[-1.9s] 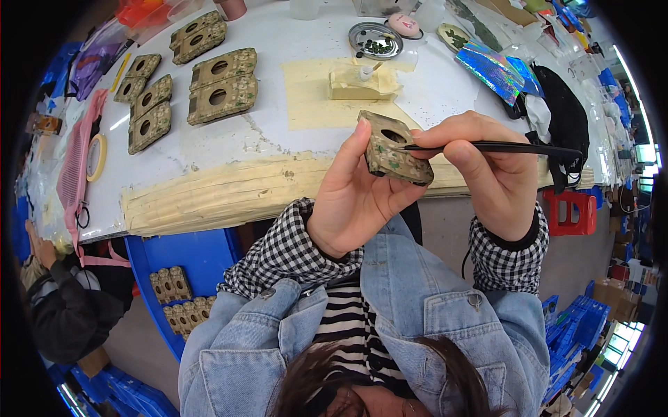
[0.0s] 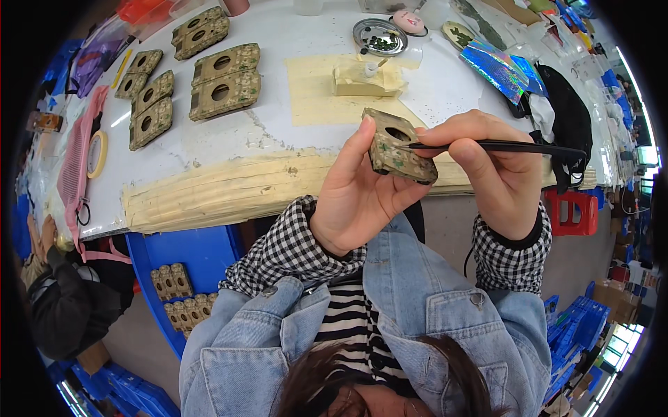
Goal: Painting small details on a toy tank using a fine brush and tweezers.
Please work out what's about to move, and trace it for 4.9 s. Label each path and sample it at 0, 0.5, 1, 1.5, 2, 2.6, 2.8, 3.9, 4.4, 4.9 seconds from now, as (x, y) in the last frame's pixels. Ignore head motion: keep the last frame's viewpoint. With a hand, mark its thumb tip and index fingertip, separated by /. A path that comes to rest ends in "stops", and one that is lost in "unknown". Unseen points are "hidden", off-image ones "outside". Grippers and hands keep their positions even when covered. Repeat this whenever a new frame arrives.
camouflage toy tank hull: (399, 145) (399, 145) (399, 145) (398, 145) (396, 145) (394, 145) (386, 143) (357, 135) stops
black tweezers: (495, 146) (494, 146) (493, 145) (492, 144) (491, 144) (501, 131) (500, 125) (473, 119) (448, 128) (447, 128)
thin wooden fine brush: (379, 66) (379, 66) (379, 66) (379, 66) (379, 66) (379, 66) (379, 66) (397, 106) (387, 119) (386, 121)

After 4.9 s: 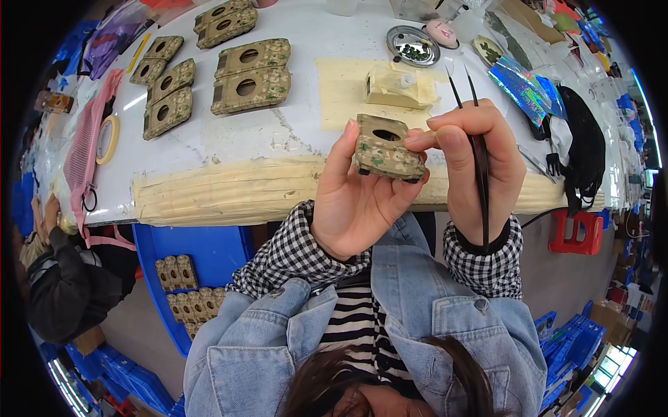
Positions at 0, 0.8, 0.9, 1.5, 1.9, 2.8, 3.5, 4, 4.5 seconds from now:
camouflage toy tank hull: (388, 147) (378, 147) (382, 148) (424, 161) (438, 163) stops
black tweezers: (477, 152) (455, 100) (459, 100) (515, 154) (505, 166) (502, 164) (503, 163) (504, 161) (527, 143)
thin wooden fine brush: (420, 139) (417, 76) stops
left hand: (339, 123)/(404, 124) (329, 126)/(407, 129) (331, 126)/(408, 128) (392, 130)/(439, 129) (409, 131)/(448, 129) (405, 129)/(446, 133) stops
right hand: (438, 129)/(438, 128) (430, 66)/(440, 62) (437, 72)/(443, 60) (493, 148)/(492, 133) (485, 159)/(483, 141) (483, 158)/(480, 140) unknown

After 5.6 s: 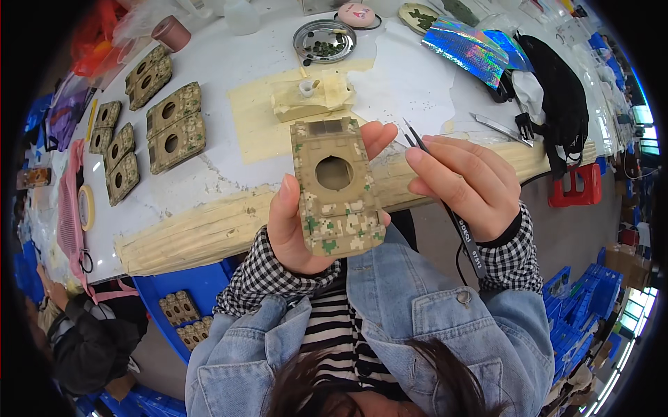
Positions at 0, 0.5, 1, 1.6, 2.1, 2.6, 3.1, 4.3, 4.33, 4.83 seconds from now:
camouflage toy tank hull: (336, 186) (340, 196) (340, 197) (346, 207) (341, 216) (338, 215) (334, 215) (336, 184) (337, 181) (338, 164)
black tweezers: (449, 203) (435, 202) (437, 204) (483, 134) (470, 119) (465, 119) (462, 115) (473, 136) (473, 142) (428, 132)
left hand: (269, 171)/(356, 114) (253, 170)/(346, 116) (266, 180)/(353, 119) (293, 208)/(363, 121) (268, 229)/(369, 148) (269, 227)/(369, 145) (267, 224)/(364, 143) (271, 161)/(357, 130) (274, 158)/(359, 132) (286, 150)/(353, 137)
right hand: (416, 179)/(416, 152) (413, 185)/(403, 160) (412, 190)/(403, 165) (486, 125)/(445, 118) (479, 103)/(433, 115) (474, 104)/(427, 118) (469, 102)/(421, 117) (488, 123)/(431, 132) (490, 129)/(429, 136) (416, 122)/(369, 139)

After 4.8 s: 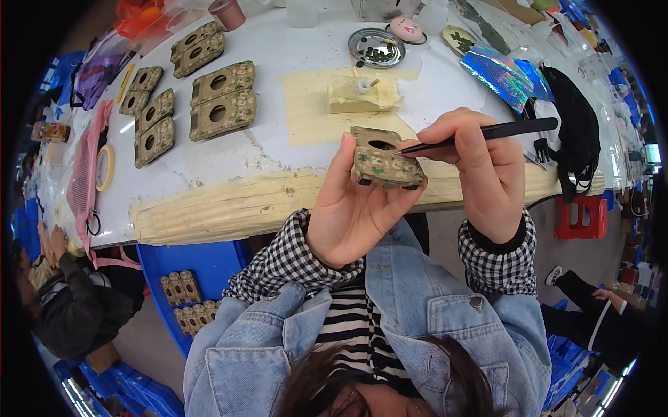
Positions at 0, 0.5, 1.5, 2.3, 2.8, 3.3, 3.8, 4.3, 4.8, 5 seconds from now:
camouflage toy tank hull: (385, 157) (381, 156) (377, 157) (374, 157) stops
black tweezers: (475, 136) (467, 132) hidden (461, 139) (459, 139) (458, 137) stops
left hand: (337, 137)/(401, 135) (335, 136)/(397, 136) (334, 137)/(390, 136) stops

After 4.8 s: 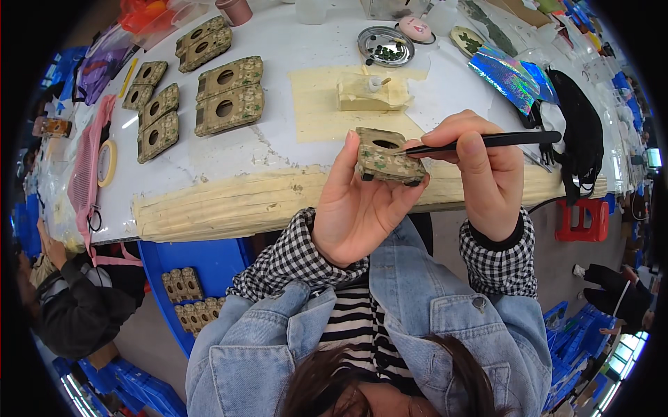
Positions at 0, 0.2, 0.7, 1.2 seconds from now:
camouflage toy tank hull: (388, 156) (388, 155) (373, 156) (373, 153)
black tweezers: (478, 142) (478, 141) (483, 111) (439, 100)
left hand: (344, 135)/(403, 136) (344, 135)/(405, 135) (325, 135)/(404, 141) (327, 134)/(405, 140)
right hand: (464, 133)/(430, 138) (470, 132)/(431, 137) (450, 86)/(447, 75) (405, 82)/(410, 73)

